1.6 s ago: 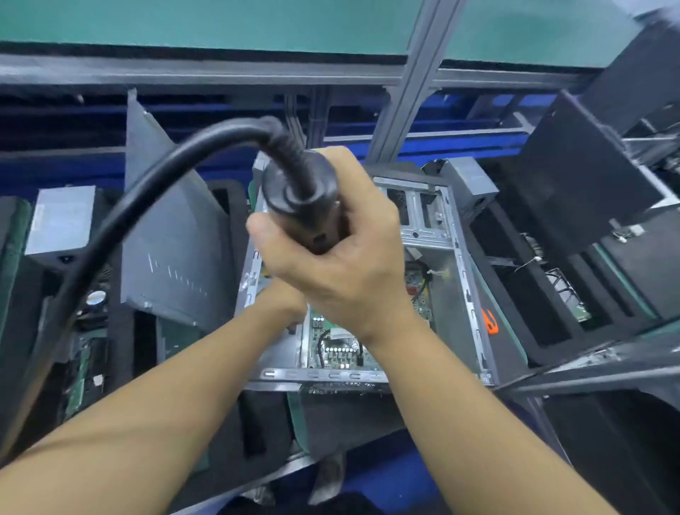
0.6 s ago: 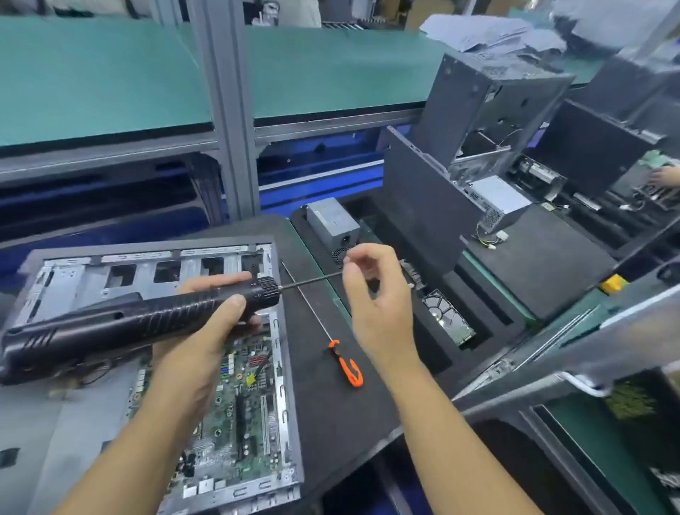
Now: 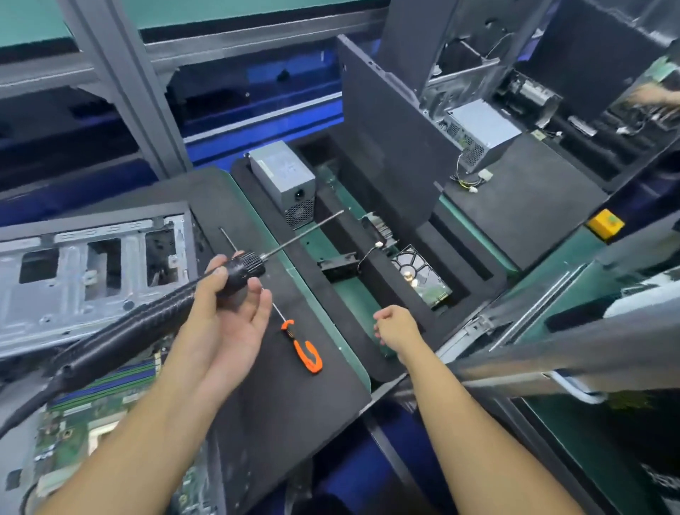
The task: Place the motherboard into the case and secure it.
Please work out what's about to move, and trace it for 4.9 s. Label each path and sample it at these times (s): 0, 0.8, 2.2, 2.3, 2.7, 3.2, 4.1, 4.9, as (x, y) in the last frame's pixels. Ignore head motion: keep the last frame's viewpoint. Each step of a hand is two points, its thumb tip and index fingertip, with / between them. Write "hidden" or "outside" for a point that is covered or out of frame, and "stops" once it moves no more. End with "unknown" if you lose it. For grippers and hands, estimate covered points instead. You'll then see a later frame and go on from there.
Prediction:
black corded electric screwdriver: (157, 324) (169, 329) (108, 330) (44, 335) outside outside outside outside
left hand: (233, 264)/(228, 257) (247, 268)/(248, 265) (213, 277)/(211, 262) (162, 274)/(164, 263) outside outside outside outside
right hand: (384, 325)/(373, 321) (380, 328)/(379, 326) (350, 285)/(348, 278) (332, 271)/(328, 264) (144, 305)/(133, 296) (35, 443)/(35, 421) (118, 447)/(103, 443) (26, 414)/(28, 414)

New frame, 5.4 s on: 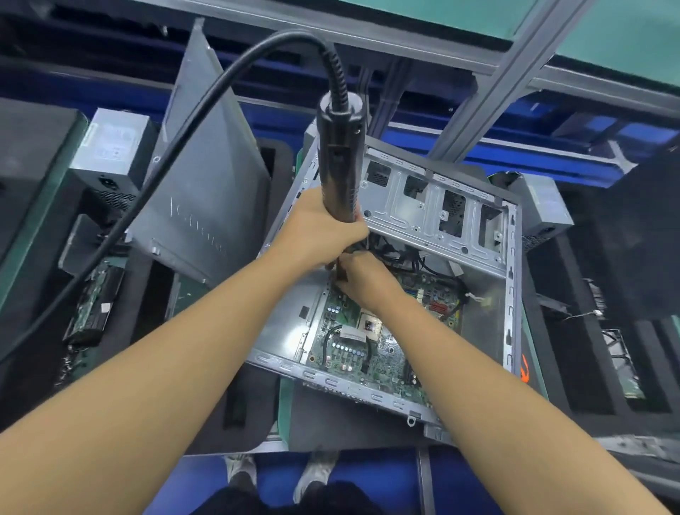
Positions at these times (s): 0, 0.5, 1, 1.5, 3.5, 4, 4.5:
black corded electric screwdriver: (341, 181) (353, 176) (359, 179) (355, 191) hidden (364, 195) (385, 155)
left hand: (358, 224)/(353, 222) (359, 231)/(359, 229) (364, 233)/(366, 223) (314, 312)/(313, 309) unknown
right hand: (341, 279)/(335, 272) (349, 280)/(342, 275) (324, 158)/(341, 144) (327, 163)/(346, 160) unknown

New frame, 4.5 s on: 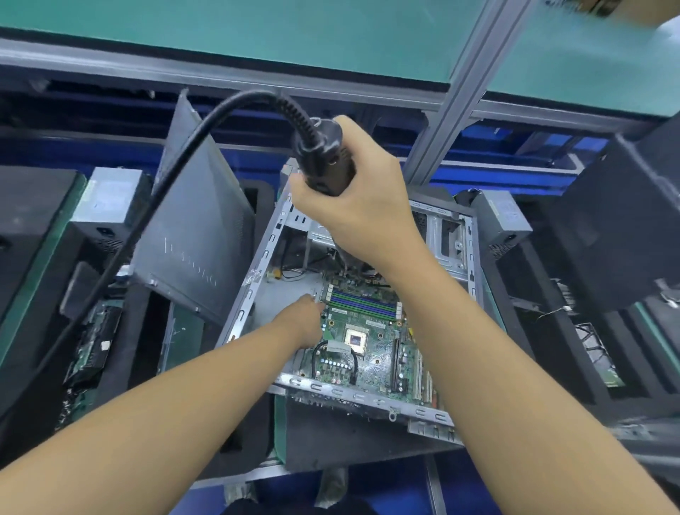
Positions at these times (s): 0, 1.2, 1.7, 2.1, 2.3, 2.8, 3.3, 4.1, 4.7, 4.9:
black corded electric screwdriver: (331, 186) (342, 187) (475, 260) (466, 258) (469, 259) (461, 260) (455, 261) (419, 226) (313, 222) (311, 225)
left hand: (306, 321)/(323, 299) (446, 210)/(436, 207) (547, 260)/(554, 251) (515, 248)/(521, 248) (504, 246)/(512, 255) (502, 242)/(498, 249) (506, 244)/(495, 252) (484, 231)/(491, 229) (384, 225)/(394, 225) (382, 227)/(392, 227)
right hand: (298, 181)/(317, 170) (516, 211)/(533, 188) (579, 366)/(574, 361) (551, 377)/(546, 375) (541, 376)/(535, 376) (520, 372)/(515, 370) (522, 367)/(512, 365) (548, 282)/(546, 276) (501, 282)/(503, 275) (499, 287)/(503, 277)

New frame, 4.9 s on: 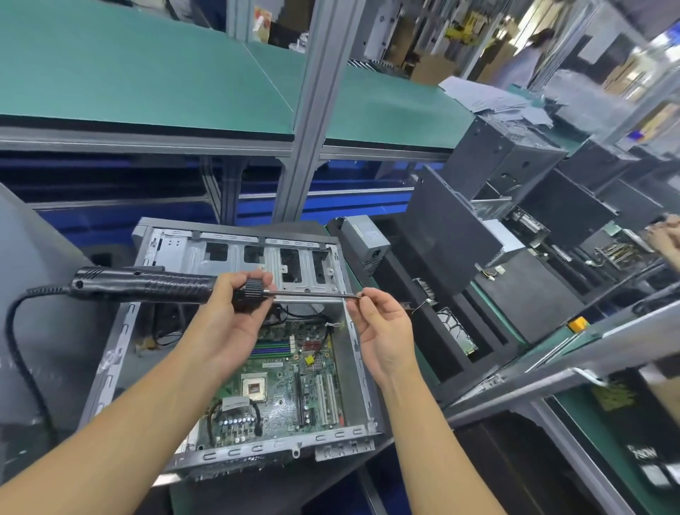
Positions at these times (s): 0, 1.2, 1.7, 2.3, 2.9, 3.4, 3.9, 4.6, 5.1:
black corded electric screwdriver: (172, 287) (182, 284) (210, 319) (267, 334) (260, 329) (204, 289) (152, 252) (160, 264) (138, 259)
left hand: (248, 274)/(259, 270) (255, 323)/(227, 283) (202, 285)/(193, 270) (266, 299)/(267, 296) (257, 290)/(258, 286) unknown
right hand: (360, 302)/(360, 293) (291, 389)/(287, 390) (289, 403)/(281, 411) (302, 421)/(298, 425) (306, 415)/(298, 421) (221, 357)/(212, 357) (212, 331)/(206, 328) (213, 332)/(212, 328) (212, 348)/(208, 341)

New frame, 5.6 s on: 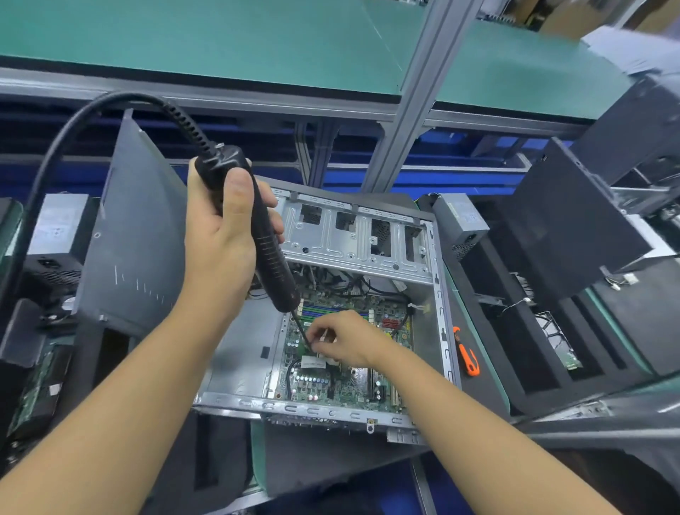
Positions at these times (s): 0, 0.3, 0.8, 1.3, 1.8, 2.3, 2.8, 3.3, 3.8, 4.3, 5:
black corded electric screwdriver: (258, 236) (259, 239) (274, 226) (292, 234) (281, 236) (295, 249) (289, 256) (301, 251) (296, 248) (287, 252) (286, 250)
open metal computer case with motherboard: (335, 310) (335, 310) (335, 310) (335, 310) (335, 310) (310, 324) (306, 324) (320, 328) (314, 338) (309, 330) (309, 330)
left hand: (242, 162)/(244, 169) (241, 164)/(245, 174) (254, 155)/(257, 163) (276, 247)/(307, 246) (242, 330)/(272, 302) (192, 357)/(213, 291) (175, 371)/(196, 306) (187, 393)/(206, 320) (174, 391)/(193, 320) (266, 363)/(280, 366) (262, 343)/(269, 339)
right hand: (313, 345)/(307, 342) (336, 335)/(319, 336) (264, 275)/(277, 204) (262, 247)/(264, 231) (257, 254)/(261, 241) (264, 264)/(276, 254) (257, 273)/(270, 263) (272, 269)/(279, 254) (269, 267)/(274, 252) (263, 273)/(273, 253) (256, 269)/(267, 255)

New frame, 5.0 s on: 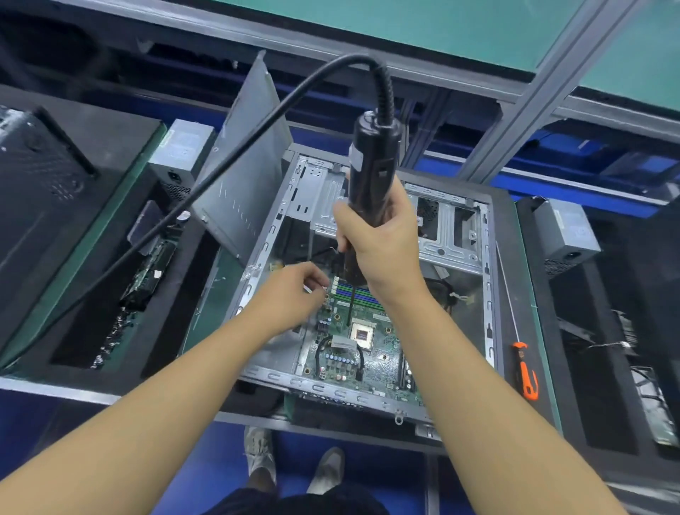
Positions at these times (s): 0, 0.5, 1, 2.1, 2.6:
black corded electric screwdriver: (369, 196) (374, 198) (356, 192) (368, 192) (427, 215)
left hand: (321, 287)/(328, 286) (318, 316)/(330, 309) (331, 319)/(336, 309) (345, 320)/(340, 319) (379, 346)/(373, 344)
right hand: (336, 208)/(350, 197) (343, 208)/(361, 195) (325, 205)/(343, 194) (334, 208)/(354, 193) (393, 225)/(410, 210)

